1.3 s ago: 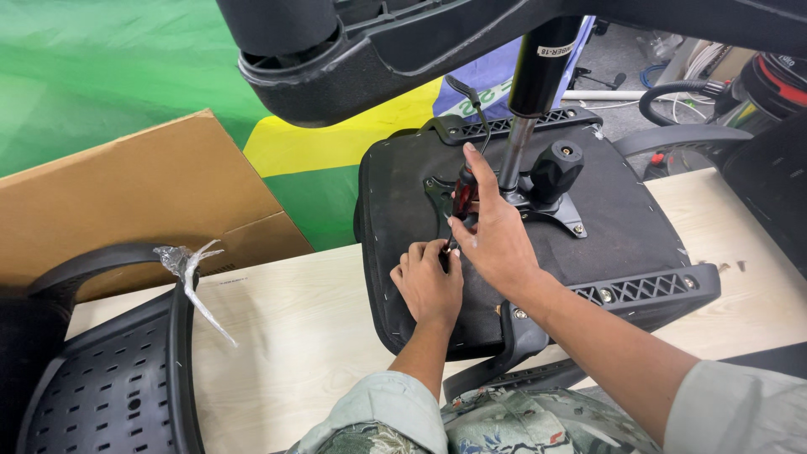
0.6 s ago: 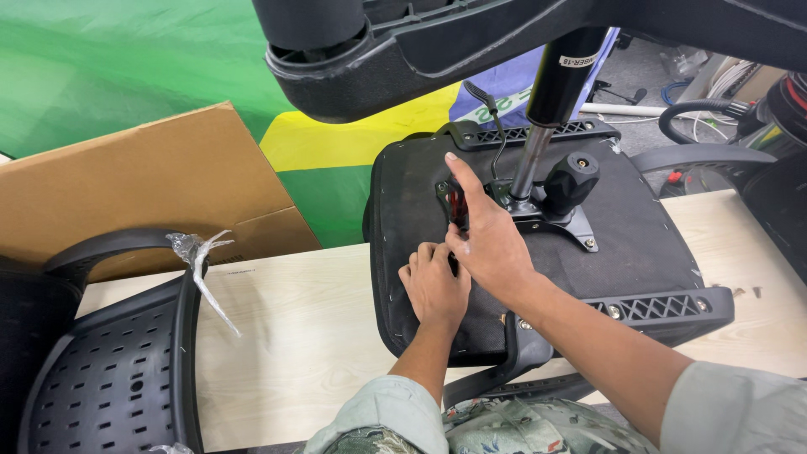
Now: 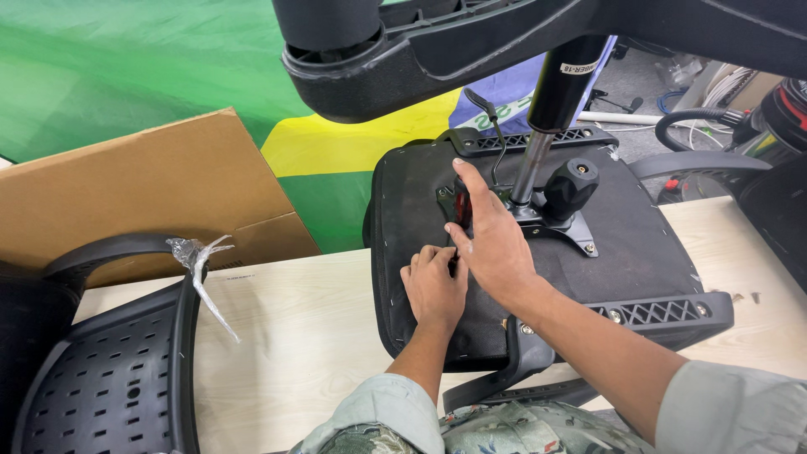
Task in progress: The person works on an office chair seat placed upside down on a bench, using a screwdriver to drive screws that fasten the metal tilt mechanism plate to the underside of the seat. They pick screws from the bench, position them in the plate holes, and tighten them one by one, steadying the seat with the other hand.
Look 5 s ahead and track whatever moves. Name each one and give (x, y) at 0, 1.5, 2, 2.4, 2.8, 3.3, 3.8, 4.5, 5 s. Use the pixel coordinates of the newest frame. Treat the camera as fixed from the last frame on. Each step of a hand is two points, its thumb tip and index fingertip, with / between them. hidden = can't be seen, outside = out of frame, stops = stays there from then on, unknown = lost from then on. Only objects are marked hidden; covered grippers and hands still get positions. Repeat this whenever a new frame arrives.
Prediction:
right hand: (449, 231)/(461, 162) (475, 190)/(479, 147) (465, 188)/(471, 149) (459, 210)/(470, 151) (461, 223)/(477, 152) (459, 229)/(483, 152) (466, 231)/(497, 151) (459, 233)/(468, 162) (458, 232)/(482, 155)

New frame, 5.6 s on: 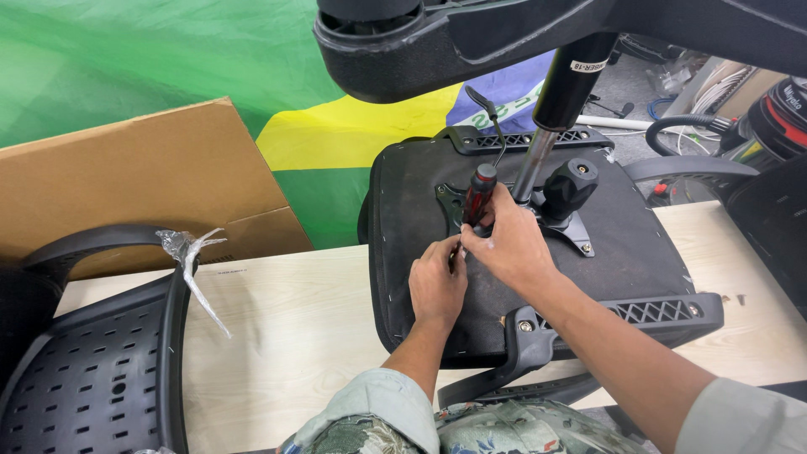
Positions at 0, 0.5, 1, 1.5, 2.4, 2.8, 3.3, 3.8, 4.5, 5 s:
right hand: (464, 230)/(482, 204) (456, 237)/(469, 213) (457, 236)/(471, 205) (449, 233)/(472, 226) (453, 232)/(468, 212) (462, 235)/(461, 195) (462, 228)/(473, 200) (462, 226)/(475, 193) (465, 207)/(480, 144) (467, 177)/(468, 147)

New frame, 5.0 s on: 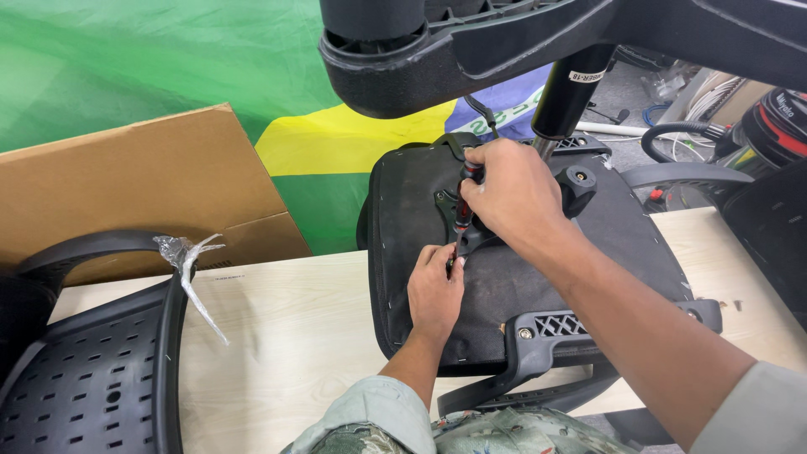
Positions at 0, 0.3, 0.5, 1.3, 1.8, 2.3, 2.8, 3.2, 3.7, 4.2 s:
red and black screwdriver: (464, 211) (462, 207) (464, 209) (468, 209) (473, 211) (464, 202) (469, 205) (479, 202) (470, 208) (465, 211)
right hand: (469, 185)/(470, 155) (461, 186)/(467, 159) (458, 187)/(478, 163) (475, 192)/(470, 166) (460, 188)/(497, 166) (456, 206)/(461, 156) (461, 224)/(471, 146) (469, 222)/(494, 140) (453, 227)/(475, 151) (461, 227)/(465, 149)

